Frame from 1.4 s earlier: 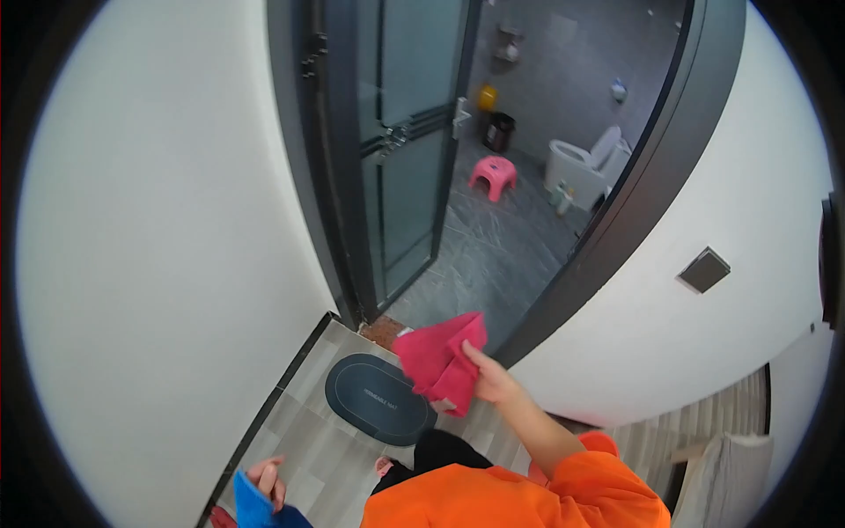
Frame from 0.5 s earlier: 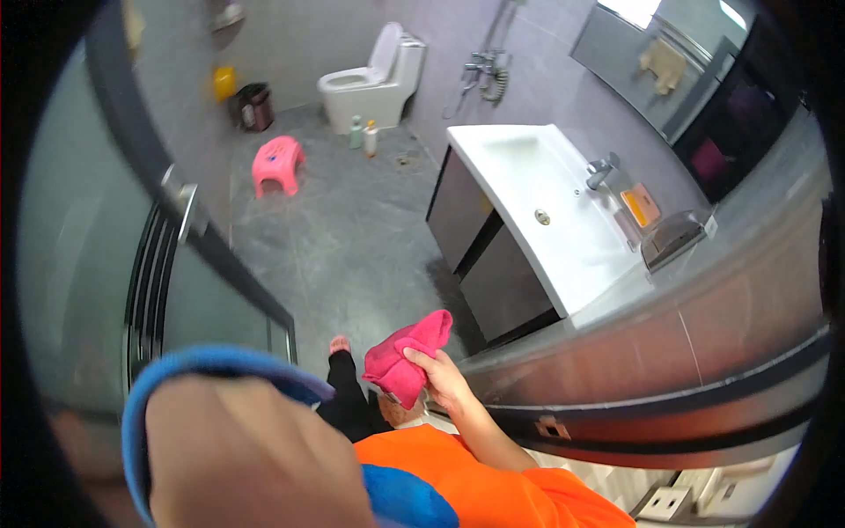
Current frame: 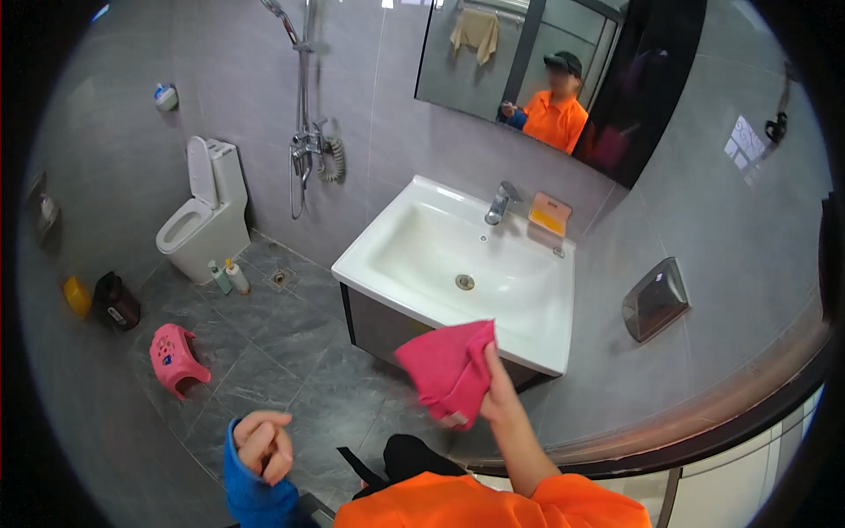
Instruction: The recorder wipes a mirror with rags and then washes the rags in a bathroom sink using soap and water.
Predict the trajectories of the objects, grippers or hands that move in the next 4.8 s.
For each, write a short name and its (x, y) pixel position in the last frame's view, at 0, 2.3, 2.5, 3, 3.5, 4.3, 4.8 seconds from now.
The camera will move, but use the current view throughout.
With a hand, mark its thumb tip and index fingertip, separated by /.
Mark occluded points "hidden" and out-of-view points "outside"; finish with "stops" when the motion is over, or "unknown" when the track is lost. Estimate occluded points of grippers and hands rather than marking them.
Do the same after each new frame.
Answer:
pink-red rag: (446, 370) hidden hidden (442, 300) stops
blue rag: (257, 492) (672, 8) (665, 26) (533, 49) (435, 87) (600, 58) (698, 80)
left hand: (260, 428)/(283, 419) (404, 116)/(405, 117) (418, 117)/(422, 114) (414, 109)/(418, 113) (391, 118)/(394, 118) (400, 110)/(403, 113) (380, 108)/(378, 119)
right hand: (488, 343)/(458, 339) outside outside (513, 48)/(520, 40) (417, 85)/(425, 80) outside outside

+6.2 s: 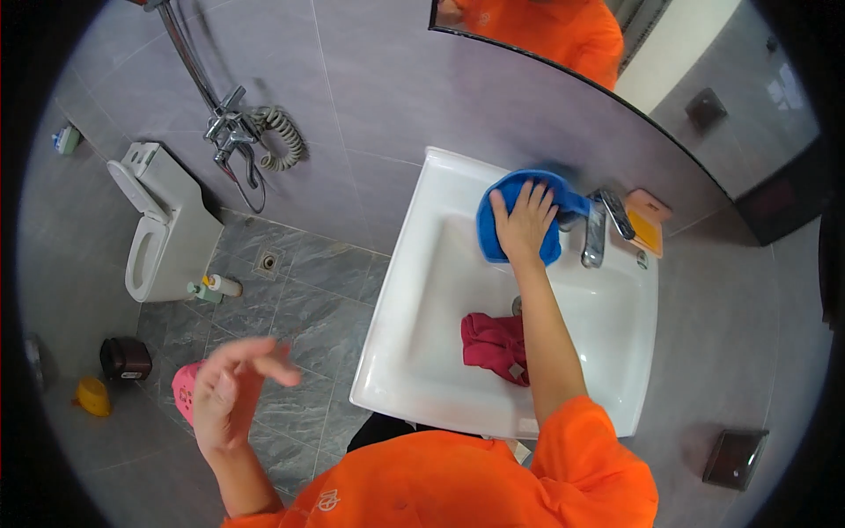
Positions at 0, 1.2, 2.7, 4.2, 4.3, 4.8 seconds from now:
pink-red rag: (495, 347) (495, 347) (548, 321) (474, 211) (436, 238) (523, 301)
blue rag: (526, 215) (395, 349) (395, 349) (332, 370) (295, 365) (452, 319)
chrome faucet lever: (615, 213) (607, 197) stops
left hand: (218, 378)/(270, 342) (323, 384)/(332, 370) (368, 384)/(370, 375) (312, 371)/(309, 356) (285, 355)/(283, 339) (424, 302)/(427, 292)
right hand: (500, 199)/(531, 189) (604, 205)/(620, 183) (539, 345)/(539, 322) (452, 241)/(464, 226) (431, 270)/(437, 256) (524, 299)/(532, 288)

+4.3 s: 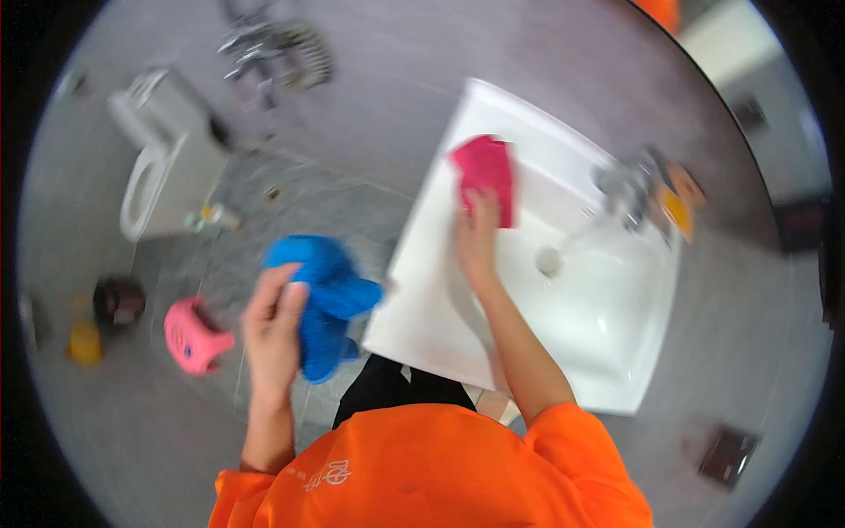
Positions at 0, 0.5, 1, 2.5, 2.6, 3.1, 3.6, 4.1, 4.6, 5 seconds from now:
pink-red rag: (486, 178) (577, 266) (651, 244) (468, 349) (441, 331) (602, 388) (596, 293) (544, 243) (614, 289) (598, 300)
blue rag: (321, 298) (516, 264) (567, 265) (576, 272) (576, 272) (590, 278) (551, 266) (536, 220) (582, 264) (586, 261)
left hand: (309, 286)/(309, 266) (489, 240)/(492, 230) (585, 259)/(586, 248) (498, 227)/(499, 216) (497, 229)/(497, 219) (577, 257)/(569, 257) (539, 280)/(561, 259) (507, 216)/(522, 201) (592, 271)/(596, 257) (618, 264)/(616, 256)
right hand: (476, 212)/(483, 198) (563, 261)/(571, 251) (622, 250)/(643, 235) (440, 342)/(461, 315) (407, 332)/(426, 304) (587, 395)/(606, 371) (566, 285)/(581, 267) (532, 266)/(522, 246) (623, 275)/(625, 266) (683, 220)/(683, 205)

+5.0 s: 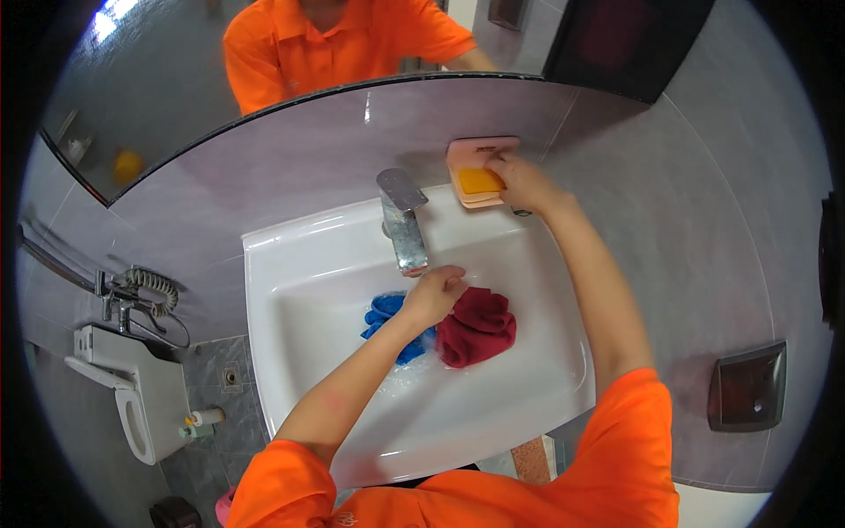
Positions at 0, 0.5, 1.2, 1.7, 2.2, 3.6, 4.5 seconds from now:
pink-red rag: (477, 327) (477, 327) (458, 322) (473, 318) (461, 297) (449, 329) (453, 321)
yellow soap bar: (481, 180) (493, 155) (466, 306) (494, 258) (482, 280) (441, 267) (498, 308)
left hand: (461, 286)/(459, 277) (427, 312)/(426, 309) (455, 360)/(445, 327) (476, 348)/(460, 308) (470, 300)/(475, 289) (420, 293)/(451, 276) (417, 294)/(449, 278)
right hand: (500, 181)/(489, 167) (503, 180)/(504, 170) (472, 318)/(466, 292) (497, 273)/(504, 252) (484, 290)/(503, 271) (439, 290)/(447, 256) (527, 273)/(515, 259)

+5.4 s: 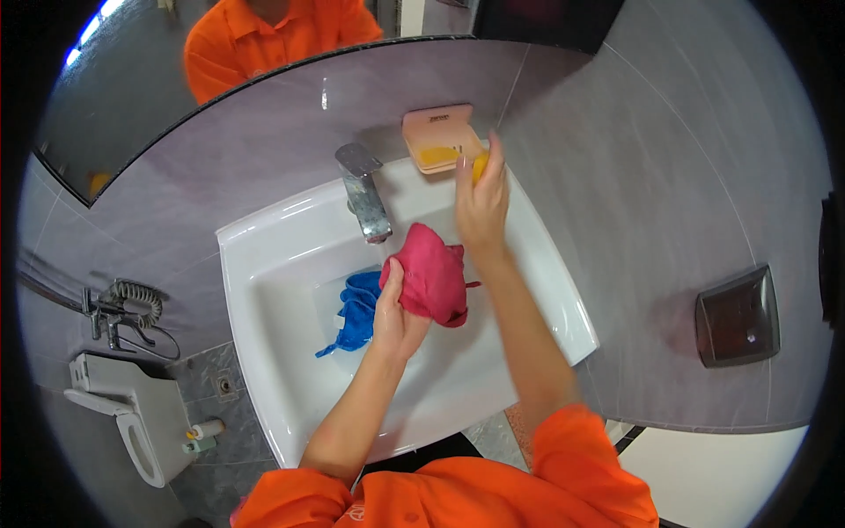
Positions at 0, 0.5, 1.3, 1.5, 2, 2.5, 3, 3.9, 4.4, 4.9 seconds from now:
pink-red rag: (429, 275) (428, 277) (422, 194) (466, 203) (396, 192) (400, 180) (508, 164) (457, 203) (415, 182) (484, 279)
yellow soap bar: (481, 166) (451, 149) stops
left hand: (394, 259)/(426, 245) (390, 251)/(427, 243) (392, 206)/(399, 186) (376, 211)/(383, 190) (371, 208)/(378, 190) (376, 208)/(381, 193) (379, 210)/(384, 196) (373, 205)/(378, 193) (377, 204)/(382, 193) (375, 240)/(376, 204)
right hand: (455, 161)/(484, 132) (473, 205)/(476, 184) (405, 190)/(414, 173) (472, 182)/(473, 170) (406, 202)/(406, 182) (394, 214)/(397, 198) (493, 184)/(482, 161) (485, 227)/(465, 207) (410, 215)/(403, 199) (504, 281)/(503, 271)

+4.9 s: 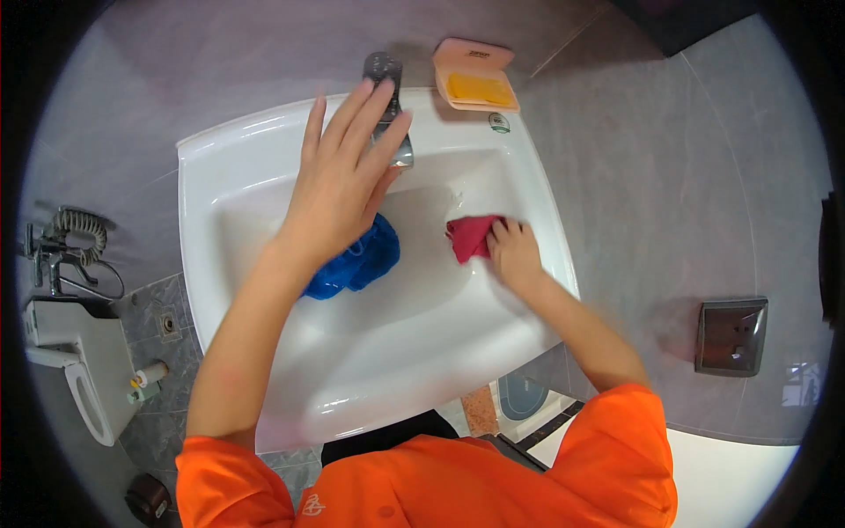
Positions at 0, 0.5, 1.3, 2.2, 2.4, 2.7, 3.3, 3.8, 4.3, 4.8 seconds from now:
pink-red rag: (474, 236) (427, 216) (330, 317) (328, 122) (294, 128) (297, 131) (367, 84) (400, 132) (380, 119) (381, 136)
left hand: (384, 175)/(399, 130) (351, 273)/(360, 238) (254, 317)/(249, 294) (191, 403)/(184, 389) (201, 417)/(196, 406) (209, 443)/(204, 433) (228, 455)/(224, 446) (257, 467)/(255, 460) (272, 467)/(269, 460) (275, 470)/(273, 462)
right hand: (496, 243)/(496, 232) (443, 246)/(438, 221) (321, 338)/(339, 303) (307, 134)/(312, 122) (261, 145)/(272, 144) (297, 153)/(295, 134) (347, 134)/(353, 123) (390, 120)/(389, 89) (388, 109)/(387, 92) (371, 146)/(390, 105)

